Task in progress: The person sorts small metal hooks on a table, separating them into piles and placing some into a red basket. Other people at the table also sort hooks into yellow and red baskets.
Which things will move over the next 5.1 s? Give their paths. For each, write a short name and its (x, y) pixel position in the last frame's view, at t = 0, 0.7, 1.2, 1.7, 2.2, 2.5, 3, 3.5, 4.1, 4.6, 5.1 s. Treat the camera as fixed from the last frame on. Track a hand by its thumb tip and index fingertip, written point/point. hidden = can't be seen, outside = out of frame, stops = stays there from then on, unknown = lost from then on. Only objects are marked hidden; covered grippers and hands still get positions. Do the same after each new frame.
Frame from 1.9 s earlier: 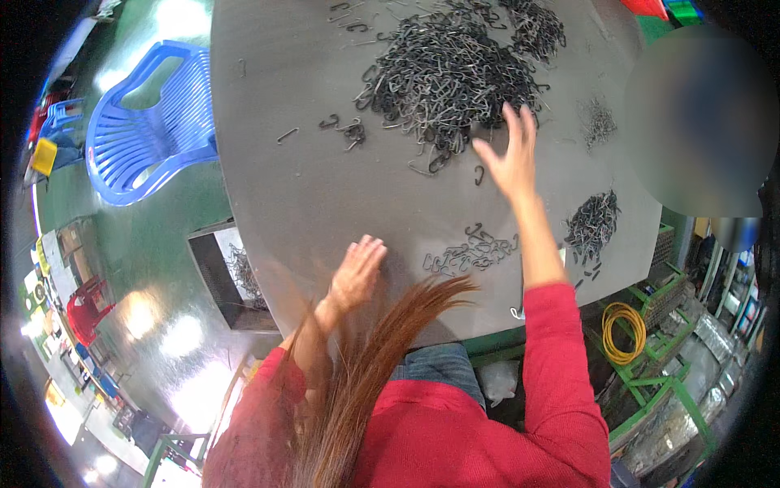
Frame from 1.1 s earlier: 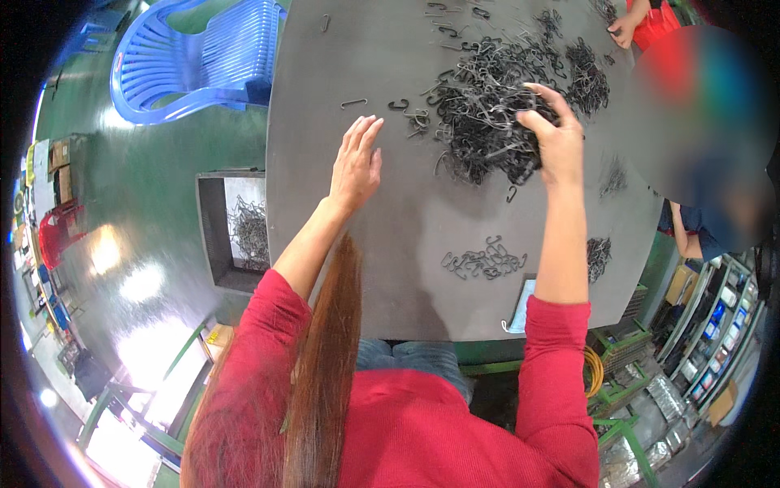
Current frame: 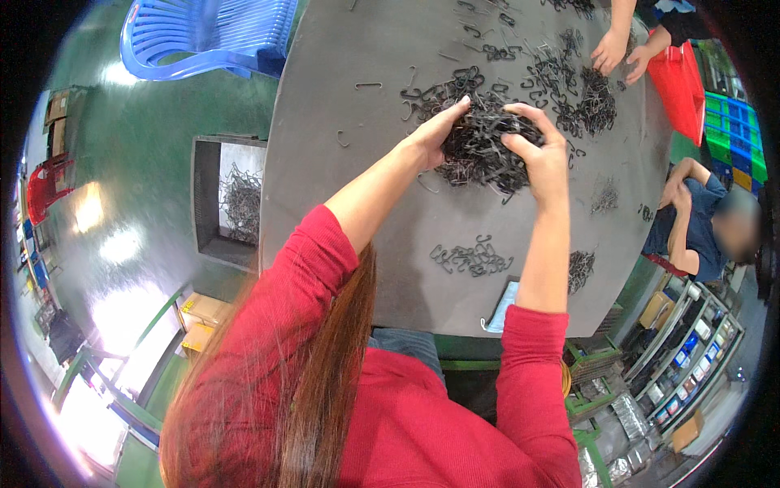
large pile of black and metal hooks: (485, 140) (483, 107) (492, 114) stops
small tangle of black and metal hooks: hidden hidden (404, 176) (389, 191) (397, 198) (376, 198) (353, 193) stops
left hand: (468, 96)/(490, 114) (477, 63)/(466, 49) (389, 166)/(400, 160) (380, 161)/(388, 157) (391, 200)/(394, 167) (356, 181)/(361, 174) (364, 217)/(366, 208) (350, 236)/(352, 227) (333, 233)/(339, 227) (351, 239)/(344, 229) (345, 241)/(340, 236)
right hand: (507, 138)/(508, 110) (514, 85)/(528, 61) (410, 198)/(407, 186) (403, 182)/(408, 161) (484, 126)/(484, 115) (409, 205)/(423, 182) (422, 198)/(426, 188) (418, 202)/(417, 195) (388, 196)/(403, 188) (389, 240)/(394, 230) (382, 237)/(387, 237)

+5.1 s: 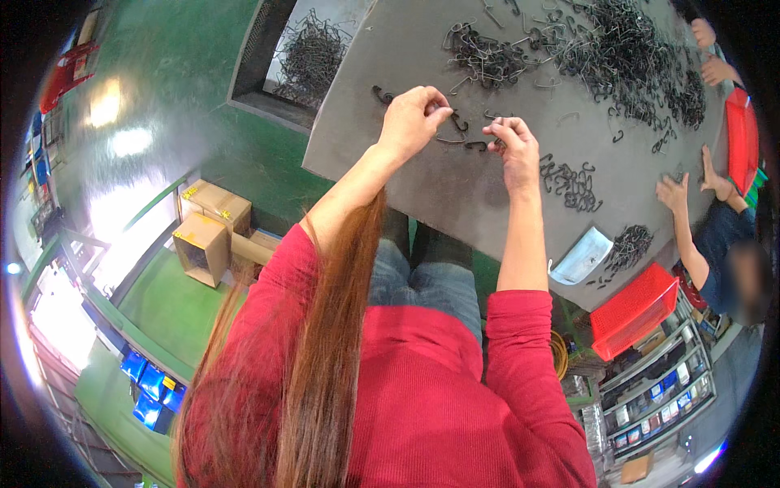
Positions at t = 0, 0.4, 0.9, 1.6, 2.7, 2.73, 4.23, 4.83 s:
small tangle of black and metal hooks: (486, 57) (486, 57) (486, 57) (486, 57) (486, 57) (486, 57) (473, 56) (452, 74)
left hand: (450, 112)/(442, 107) (467, 143)/(464, 129) (417, 151)/(416, 144) (411, 80)/(426, 59) (510, 8)/outside (510, 9)/outside (468, 45)/(471, 24) (438, 48)/(441, 52)
right hand: (494, 123)/(500, 125) (515, 147)/(520, 144) (471, 149)/(478, 135) (502, 172)/(518, 150) (539, 63)/(540, 58) (543, 66)/(543, 62) (505, 91)/(519, 78) (498, 77)/(499, 78)

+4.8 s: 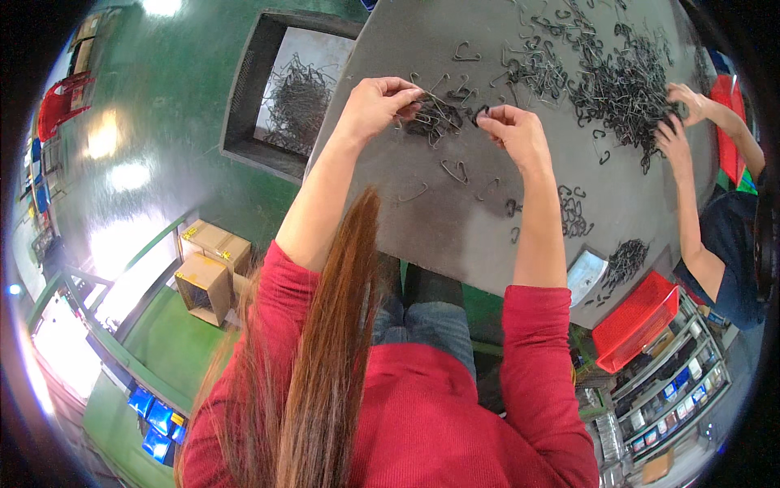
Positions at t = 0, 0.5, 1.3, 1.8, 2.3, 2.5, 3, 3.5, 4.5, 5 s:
small tangle of black and metal hooks: (433, 116) (449, 118) (427, 112) (427, 112) (435, 112) (431, 115) (435, 118) (424, 113) (423, 117) (412, 123)
left hand: (418, 90)/(421, 93) (457, 94)/(453, 84) (496, 135)/(491, 122) (515, 137)/(503, 128) (424, 98)/(418, 85) (416, 103)/(410, 95) (421, 106)/(420, 96) (391, 104)/(400, 89) (403, 109)/(398, 95) (362, 92)/(369, 91)
right hand: (479, 113)/(480, 114) (505, 136)/(509, 127) (526, 168)/(528, 157) (557, 218)/(558, 206) (472, 126)/(478, 122) (449, 109)/(460, 106) (449, 93)/(463, 95) (457, 115)/(468, 114) (441, 107)/(452, 106) (432, 120)/(440, 117)

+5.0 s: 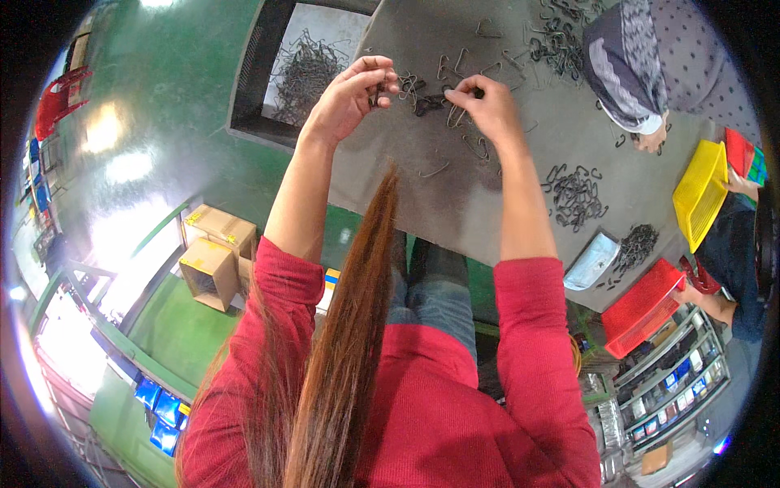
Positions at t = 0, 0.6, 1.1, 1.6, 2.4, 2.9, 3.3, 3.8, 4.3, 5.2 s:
small tangle of black and metal hooks: (433, 100) (442, 106) (449, 92) (449, 92) (449, 92) (456, 80) (450, 96) (450, 103) (413, 73) (310, 71)
left hand: (384, 66)/(390, 65) (398, 99)/(390, 100) (395, 114)/(391, 119) (400, 113)/(409, 106) (563, 208)/(564, 195) (490, 128)/(493, 96) (447, 163)/(399, 120) (469, 129)/(438, 75) (470, 62)/(475, 32) (374, 95)/(381, 63)
right hand: (454, 97)/(461, 94) (445, 109)/(455, 107) (484, 134)/(485, 131) (434, 111)/(443, 104) (577, 201)/(583, 197) (529, 124)/(542, 98) (478, 55)/(499, 24) (505, 135)/(516, 106) (536, 148)/(550, 124) (545, 181)/(561, 167)

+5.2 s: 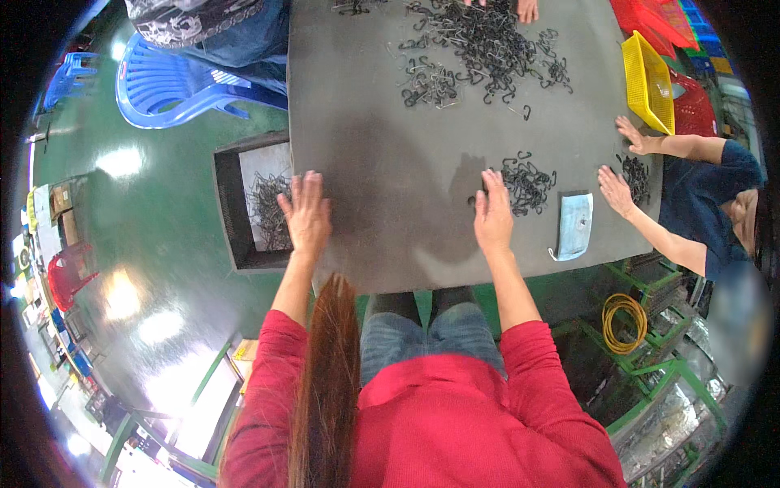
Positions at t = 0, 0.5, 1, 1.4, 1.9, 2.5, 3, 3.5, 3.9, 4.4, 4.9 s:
loose cluster of black and metal hooks: (429, 83) (428, 84) (397, 155) (379, 152) (389, 153) (389, 153) (405, 152) (379, 169) (373, 173) (364, 176) (364, 176)
left hand: (324, 202)/(315, 177) (409, 97)/(407, 71) (372, 164)/(374, 145) (421, 126)/(420, 109) (451, 153)/(447, 146) (421, 97)/(415, 74) (404, 149)/(397, 127) (374, 180)/(370, 156) (361, 175)/(358, 154) (348, 136)/(338, 129) (333, 142)/(332, 132)
right hand: (478, 192)/(484, 172) (428, 96)/(436, 69) (410, 187)/(401, 164) (465, 102)/(457, 83) (487, 134)/(479, 113) (475, 148)/(471, 127) (466, 158)/(465, 133) (419, 179)/(416, 153) (391, 182)/(387, 156) (392, 151)/(389, 147) (402, 173)/(406, 171)

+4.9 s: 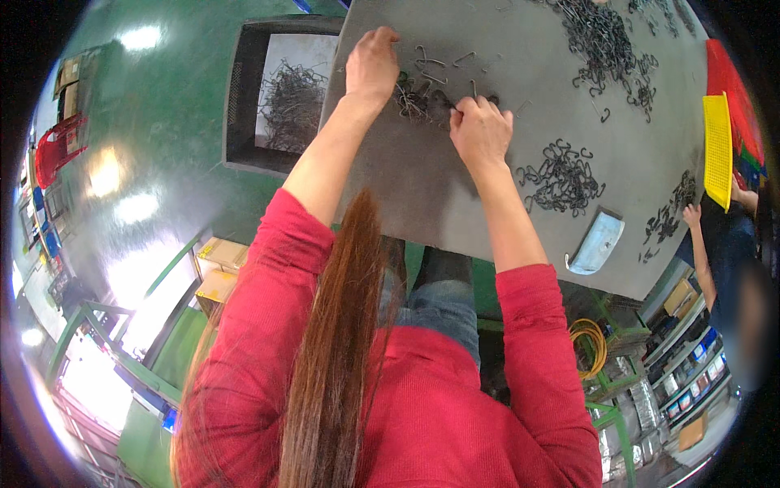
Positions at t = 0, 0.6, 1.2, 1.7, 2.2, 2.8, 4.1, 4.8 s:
loose cluster of black and metal hooks: (417, 98) (417, 98) (411, 111) (393, 130) (393, 130) (392, 132) stops
left hand: (394, 49)/(396, 38) (404, 78)/(406, 67) (392, 118)/(391, 108) (394, 78)/(387, 70) (343, 110)/(351, 103) (372, 137)/(369, 126) (367, 130)/(355, 125) (526, 171)/(520, 164)
right hand: (457, 113)/(463, 113) (484, 147)/(497, 120) (430, 93)/(426, 83) (443, 98)/(445, 96) (422, 133)/(432, 124) (428, 130)/(434, 130) (443, 120)/(444, 110) (543, 177)/(544, 172)

